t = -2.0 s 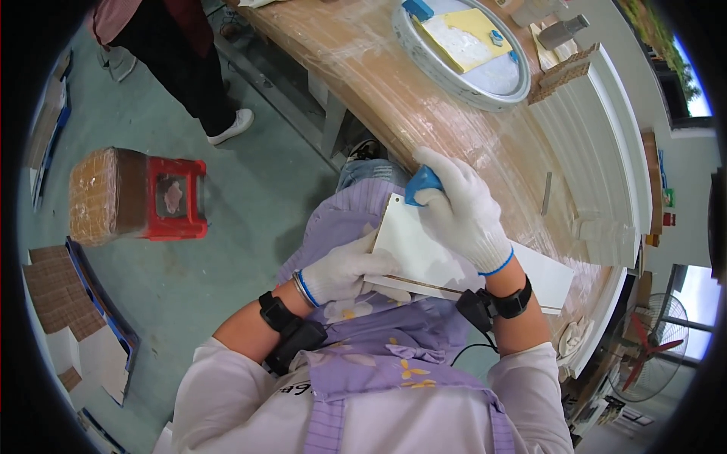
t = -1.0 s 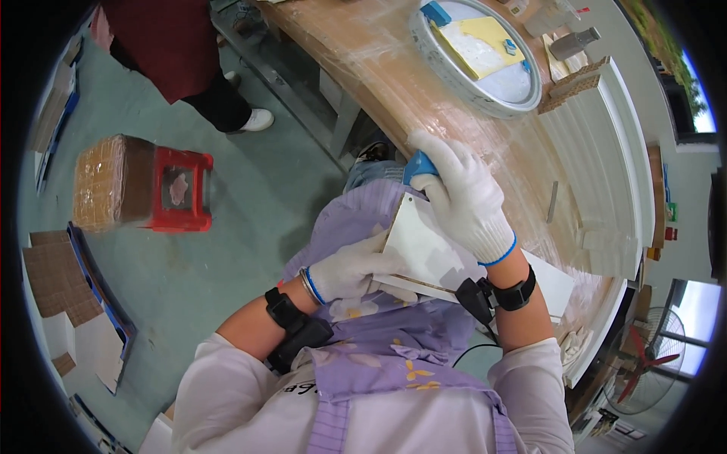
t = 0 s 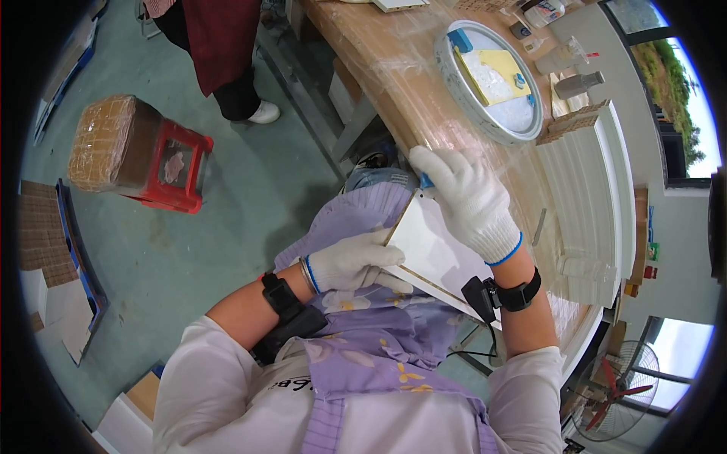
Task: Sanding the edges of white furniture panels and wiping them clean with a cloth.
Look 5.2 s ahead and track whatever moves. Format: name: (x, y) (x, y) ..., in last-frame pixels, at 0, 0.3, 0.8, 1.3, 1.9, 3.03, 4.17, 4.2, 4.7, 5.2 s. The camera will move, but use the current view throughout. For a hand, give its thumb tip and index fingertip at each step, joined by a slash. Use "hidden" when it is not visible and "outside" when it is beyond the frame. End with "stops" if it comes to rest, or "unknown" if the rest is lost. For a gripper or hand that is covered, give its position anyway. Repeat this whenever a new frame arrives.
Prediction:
blue sanding block: (426, 180) (418, 196) (433, 174) (426, 175) (429, 171) (454, 199) (376, 257) (379, 252) (406, 228) (462, 176)
white grooved panel: (475, 270) (476, 274) (476, 269) (475, 268) hidden (467, 275) (478, 274) (478, 273) (481, 273) (458, 268)
right hand: (433, 194)/(418, 160) (430, 203)/(414, 168) (438, 189)/(429, 156) (432, 188)/(424, 155) (432, 186)/(422, 149) (450, 213)/(464, 171) (392, 268)/(363, 237) (395, 263)/(366, 232) (416, 236)/(405, 198) (477, 183)/(462, 163)

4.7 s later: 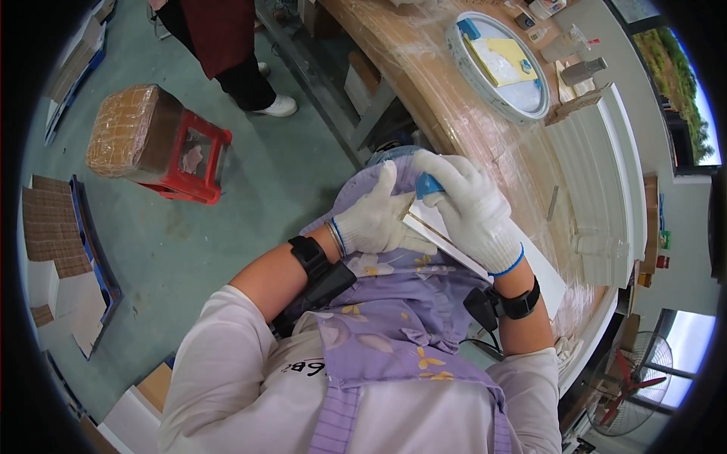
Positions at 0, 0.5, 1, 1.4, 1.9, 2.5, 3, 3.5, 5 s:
blue sanding block: (429, 186) (478, 142) (476, 195) (566, 286) (557, 325) (570, 290) (568, 288) (573, 304) hidden
white grooved panel: (500, 238) (478, 235) (499, 249) (480, 243) (485, 247) (464, 254) (457, 258) (469, 261) (526, 253)
left hand: (386, 156)/(440, 202) (382, 159)/(441, 199) (376, 156)/(429, 196) (368, 156)/(404, 181) (395, 179)/(401, 166) (368, 197)/(368, 193) (363, 200)/(364, 194) (362, 197)/(366, 198) (422, 234)/(436, 215)
right hand: (439, 195)/(428, 157) (491, 147)/(477, 132) (498, 201)/(478, 178) (564, 295)/(560, 285) (566, 334)/(563, 320) (576, 294)/(579, 288) (575, 288)/(577, 281) (575, 308)/(576, 297) unknown

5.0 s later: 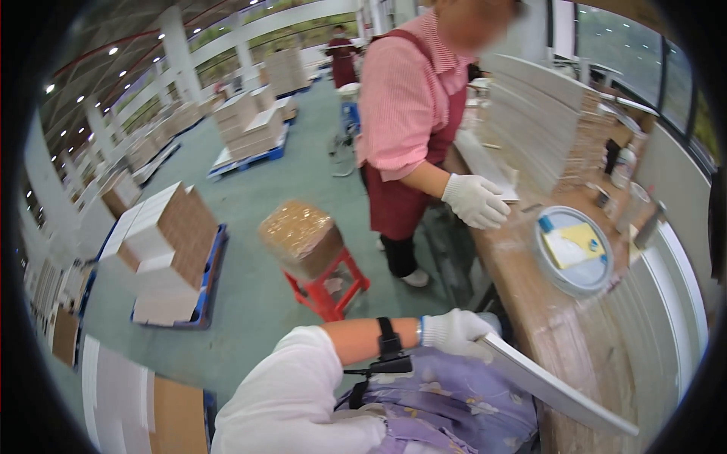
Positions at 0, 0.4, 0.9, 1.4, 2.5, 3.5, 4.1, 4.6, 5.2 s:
blue sanding block: hidden (566, 450) (562, 447) (594, 428) (502, 354) (623, 411) (620, 403) (622, 404) (615, 433)
white grooved panel: (557, 389) (549, 384) (538, 395) (532, 381) (530, 397) (507, 392) stops
left hand: (480, 364)/(494, 355) (487, 356)/(493, 345) (480, 352)/(484, 349) (466, 315)/(484, 337) (450, 330)/(458, 332) (431, 318)/(437, 322) (430, 316)/(436, 321) (427, 315)/(432, 320) (429, 320)/(437, 324)

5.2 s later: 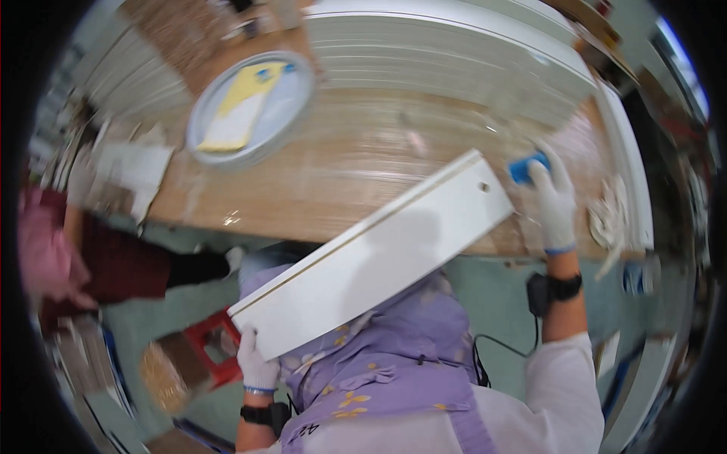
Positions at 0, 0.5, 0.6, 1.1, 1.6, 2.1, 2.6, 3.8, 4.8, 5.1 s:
blue sanding block: (527, 168) (286, 132) (269, 119) (263, 135) stops
white grooved panel: (375, 259) (368, 271) (368, 268) (346, 267) (332, 271) (349, 159) (205, 199) (654, 163) (636, 160) (634, 167)
left hand: (247, 327)/(257, 315) (261, 324)/(271, 313) (263, 321)/(274, 311) (254, 318)/(269, 307) (266, 333)/(275, 303) (230, 330)/(180, 279) (223, 329)/(225, 291) (418, 210)/(421, 194) (334, 194)/(339, 193) (335, 188)/(339, 188)
right hand: (537, 165)/(536, 144) (295, 149)/(287, 120) (276, 144)/(268, 118) (378, 286)/(381, 297) (379, 285)/(350, 280) (383, 203)/(369, 178) (279, 224)/(264, 204) (665, 262)/(661, 246) (659, 226)/(655, 221) (652, 240)/(647, 240)

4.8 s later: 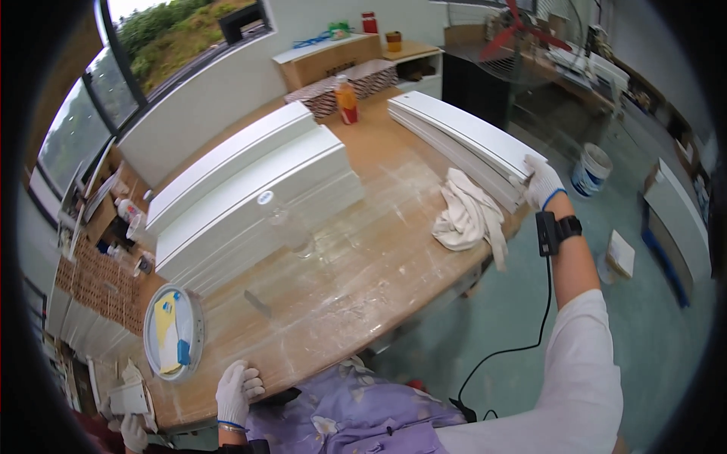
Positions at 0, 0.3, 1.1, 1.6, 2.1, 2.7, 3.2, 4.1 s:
white grooved panel: (244, 187) (244, 187) (250, 194) (227, 184) (310, 324) (348, 344) (355, 326) (331, 346)
white wiping cloth: (468, 216) (468, 216) (468, 216) (468, 216) (468, 216) (448, 219) (275, 391) (263, 410)
left hand: (242, 367)/(248, 364) (240, 363)/(246, 361) (167, 261)/(162, 266) (117, 246)/(124, 240) (207, 412)/(206, 399) (258, 416)/(271, 408) (250, 409)/(264, 398) (234, 418)/(266, 394)
right hand: (528, 154)/(523, 154) (537, 169)/(533, 175) (344, 141)/(359, 147) (354, 136)/(357, 147) (441, 218)/(438, 218) (452, 190)/(449, 174) (279, 419)/(244, 396) (271, 434)/(245, 427)

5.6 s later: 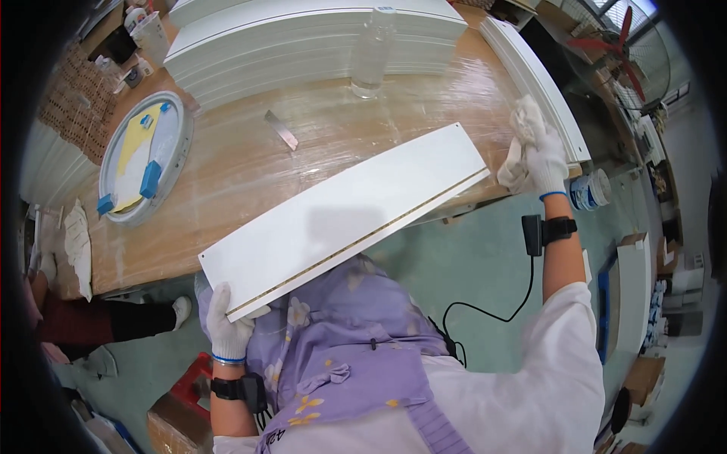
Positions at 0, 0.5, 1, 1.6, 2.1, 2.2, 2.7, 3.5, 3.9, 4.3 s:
white grooved panel: (346, 218) (333, 226) (336, 223) (343, 218) (346, 219) (342, 218) (327, 228) (306, 236) (308, 233) (296, 231)
thin metal blade: (281, 129) (276, 116) (269, 126) hidden hidden hidden hidden (232, 217) (244, 184) (257, 153)
left hand: (218, 286)/(232, 270) (230, 293)/(244, 275) (223, 288)/(244, 272) (218, 291)/(236, 273) (218, 291)/(239, 273) (217, 290)/(239, 272) (225, 291)/(250, 273) (231, 296)/(249, 267) (205, 284)/(244, 264) (188, 289)/(246, 262)
right hand: (523, 149)/(523, 131) (285, 131)/(298, 125) (285, 146)/(294, 138) (450, 138)/(453, 129) (423, 145)/(426, 142) (423, 147)/(427, 141) (353, 189)/(355, 173) (251, 234)/(245, 217) (230, 258)/(219, 240) (265, 172)/(276, 149)

